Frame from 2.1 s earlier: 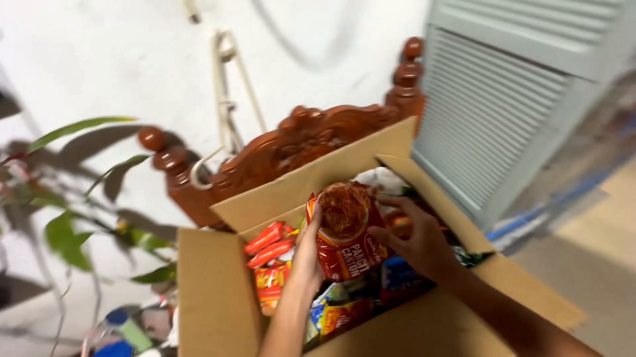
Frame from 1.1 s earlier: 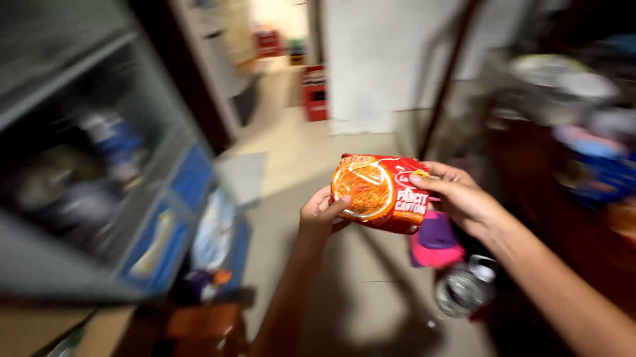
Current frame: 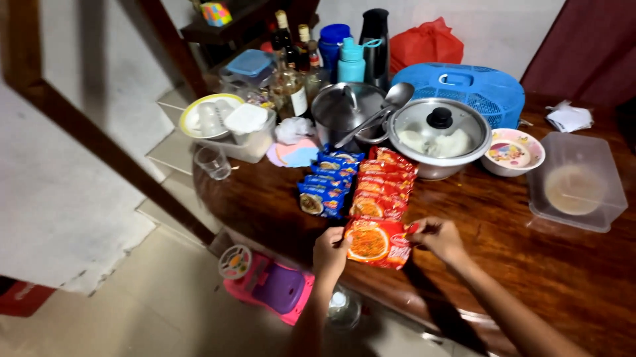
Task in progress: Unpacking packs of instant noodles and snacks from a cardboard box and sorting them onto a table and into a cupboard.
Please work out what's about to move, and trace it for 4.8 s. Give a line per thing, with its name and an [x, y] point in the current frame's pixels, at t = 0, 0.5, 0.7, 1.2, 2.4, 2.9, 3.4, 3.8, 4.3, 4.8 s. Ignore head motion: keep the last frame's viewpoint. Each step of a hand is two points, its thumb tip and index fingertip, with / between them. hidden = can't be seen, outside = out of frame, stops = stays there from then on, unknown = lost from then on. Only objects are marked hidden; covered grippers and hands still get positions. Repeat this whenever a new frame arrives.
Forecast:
red Pancit Canton noodle pack: [378, 243] [376, 229] [378, 229] [384, 208] stops
left hand: [351, 237]/[346, 232] [363, 232]/[350, 221] [356, 233]/[337, 216] [252, 283]/[240, 272] unknown
right hand: [413, 236]/[417, 233] [397, 233]/[405, 221] [388, 210]/[397, 198] [273, 260]/[276, 250] unknown

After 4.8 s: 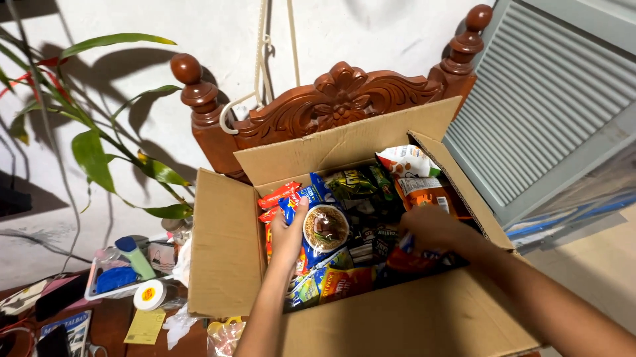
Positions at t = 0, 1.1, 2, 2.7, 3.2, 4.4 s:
blue beef noodle pack: [317, 224] outside hidden hidden hidden hidden
blue and red Nestea pouch: [413, 256] [443, 269] stops
left hand: [302, 201]/[306, 203] [563, 257]/[559, 263] unknown
right hand: [421, 253]/[404, 237] outside unknown

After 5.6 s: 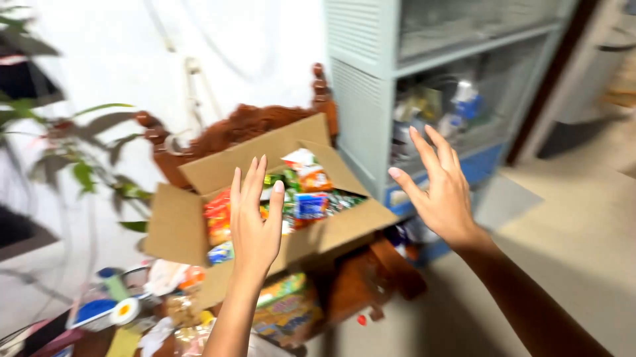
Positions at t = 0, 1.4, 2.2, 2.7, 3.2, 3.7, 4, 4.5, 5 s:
pair of red and yellow Ho-Mi noodle packs: [220, 224] [225, 233] [233, 197] [228, 177] [290, 153] [533, 201] outside hidden hidden
left hand: [280, 186]/[264, 158] [215, 231]/[209, 225] [207, 210]/[216, 208] [221, 178]/[224, 181] [280, 160]/[289, 153] [507, 200]/[519, 196] outside unknown
right hand: [393, 172]/[413, 131] [225, 250]/[248, 227] [249, 170]/[247, 182] [238, 176]/[252, 171] [302, 160]/[311, 145] [593, 231]/outside unknown

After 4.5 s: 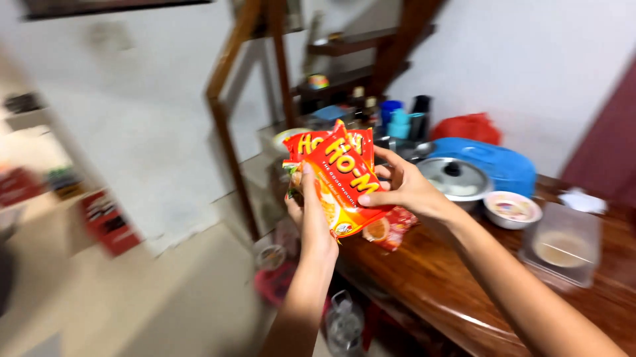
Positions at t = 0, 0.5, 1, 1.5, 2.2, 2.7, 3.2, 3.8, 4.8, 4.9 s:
pair of red and yellow Ho-Mi noodle packs: [340, 179] [405, 136] [453, 194] [450, 249] [445, 235] [444, 218] [443, 180] hidden hidden hidden
left hand: [306, 171]/[304, 172] [380, 138]/[375, 138] [435, 197]/[426, 189] [441, 254]/[433, 241] [432, 246]/[422, 225] [433, 220]/[426, 208] [353, 165]/[344, 153] outside unknown
right hand: [364, 199]/[360, 148] [433, 117]/[442, 123] [464, 178]/[480, 172] [457, 255]/[476, 225] [451, 241]/[467, 221] [454, 215]/[462, 211] [369, 165]/[370, 147] [169, 321]/[152, 268] unknown

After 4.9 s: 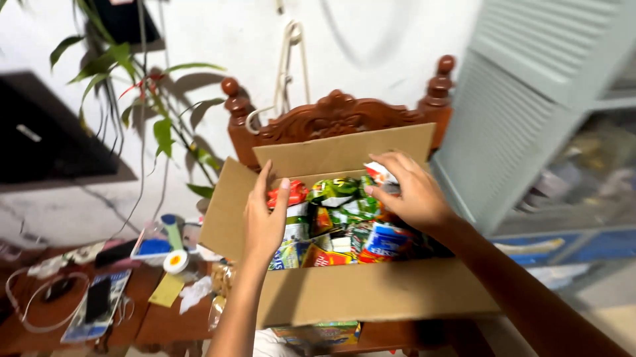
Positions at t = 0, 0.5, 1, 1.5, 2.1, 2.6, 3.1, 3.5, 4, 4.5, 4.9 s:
pair of red chicken noodle packs: [289, 193] [289, 193] [303, 205] [292, 183] [364, 192] [488, 263] outside hidden hidden hidden hidden
left hand: [283, 179]/[268, 161] [291, 205]/[281, 184] [293, 218]/[291, 194] [292, 200]/[278, 182] [369, 218]/[369, 193] [466, 264]/[485, 259] [586, 339]/[589, 314] unknown
right hand: [371, 190]/[373, 158] [336, 185]/[341, 174] [358, 190]/[364, 182] [359, 178]/[362, 172] [382, 221]/[385, 186] [499, 260]/[490, 234] outside unknown

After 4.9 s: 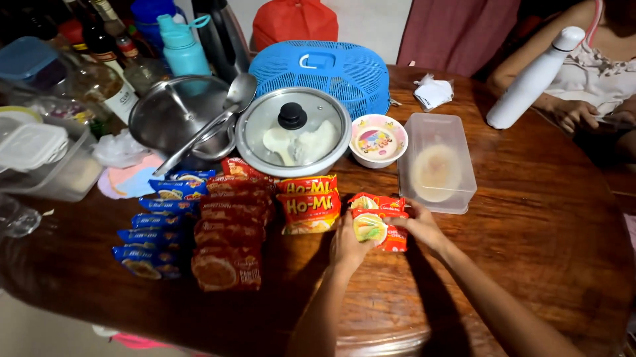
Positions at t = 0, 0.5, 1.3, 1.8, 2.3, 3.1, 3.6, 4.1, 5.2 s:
pair of red chicken noodle packs: [378, 222] [380, 228] [377, 221] [371, 207] [371, 207] [391, 222] [404, 207] [444, 240] hidden
left hand: [375, 238]/[348, 208] [378, 248]/[347, 212] [359, 242]/[343, 217] [359, 244]/[342, 223] [367, 253]/[353, 238] [384, 228]/[378, 227] [389, 225]/[375, 219] [259, 291]/[237, 261] unknown
right hand: [388, 219]/[399, 199] [393, 240]/[392, 207] [397, 231]/[404, 211] [387, 217]/[393, 207] [387, 191]/[392, 182] [404, 207]/[396, 194] [424, 190]/[423, 181] [311, 265]/[305, 230] unknown

